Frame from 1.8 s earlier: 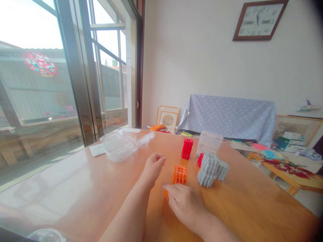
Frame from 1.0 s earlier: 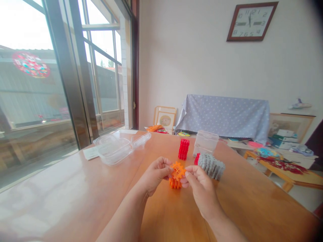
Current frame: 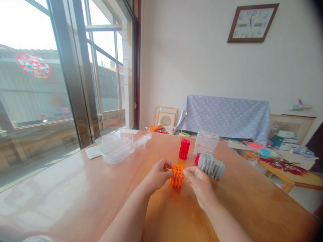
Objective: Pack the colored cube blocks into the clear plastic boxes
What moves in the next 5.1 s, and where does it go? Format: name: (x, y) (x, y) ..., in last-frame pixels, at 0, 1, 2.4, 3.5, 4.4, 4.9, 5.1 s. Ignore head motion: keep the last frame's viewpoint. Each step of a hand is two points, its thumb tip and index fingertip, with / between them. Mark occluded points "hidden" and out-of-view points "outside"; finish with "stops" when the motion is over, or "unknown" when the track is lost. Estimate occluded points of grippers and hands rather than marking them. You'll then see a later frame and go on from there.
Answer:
orange block stack: (177, 179) (177, 179) (177, 179) (178, 176) (177, 174) (175, 172) (177, 172)
left hand: (173, 175)/(172, 168) (178, 178)/(177, 167) (172, 171)/(172, 165) (170, 158)/(183, 165) (166, 156)/(180, 163) (170, 157)/(183, 171) (171, 158)/(183, 170)
right hand: (185, 170)/(185, 173) (184, 176)/(184, 168) (187, 171)/(186, 176) (187, 166)/(176, 165) (177, 178)/(172, 192) (176, 179)/(170, 186) (176, 178)/(169, 184)

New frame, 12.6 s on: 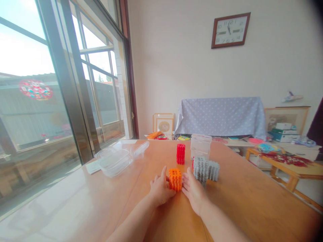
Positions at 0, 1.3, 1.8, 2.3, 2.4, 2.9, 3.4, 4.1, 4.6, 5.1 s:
orange waffle block piece: (175, 172) (169, 156) (169, 154) stops
orange block stack: (175, 181) (169, 160) (169, 157) stops
small clear plastic box with hinged lid: (201, 143) (201, 143) (201, 143) (201, 143) (201, 143) (201, 143) (201, 143) (199, 142) (202, 137) (174, 159)
left hand: (175, 192)/(166, 167) (169, 169)/(163, 153) (168, 167)/(162, 153) (165, 164)/(158, 155) (164, 163)/(157, 156) (161, 164)/(156, 162) (159, 163)/(154, 161) (159, 164)/(155, 163) (157, 163)/(154, 162) (145, 158)/(145, 157)

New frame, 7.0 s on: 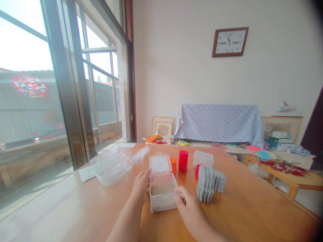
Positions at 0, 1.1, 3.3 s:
small clear plastic box with hinged lid: (164, 194) (169, 186) (169, 186)
left hand: (152, 169)/(152, 174) (160, 171)/(159, 169) unknown
right hand: (177, 197)/(174, 193) (182, 188)/(179, 186) unknown

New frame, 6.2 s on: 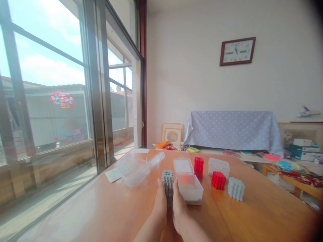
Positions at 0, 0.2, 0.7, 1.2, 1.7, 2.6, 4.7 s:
small clear plastic box with hinged lid: (190, 190) (190, 190) (190, 190) (190, 190) (189, 190) (206, 202) (209, 203)
tall gray block stack: (168, 186) (168, 186) (168, 186) (168, 186) (168, 188) hidden (181, 191)
right hand: (176, 182)/(167, 179) (176, 183)/(167, 181) (176, 184)/(169, 183) (179, 191)/(172, 188) (199, 196)/(196, 185) (212, 207)/(206, 196) (189, 189)/(180, 187)

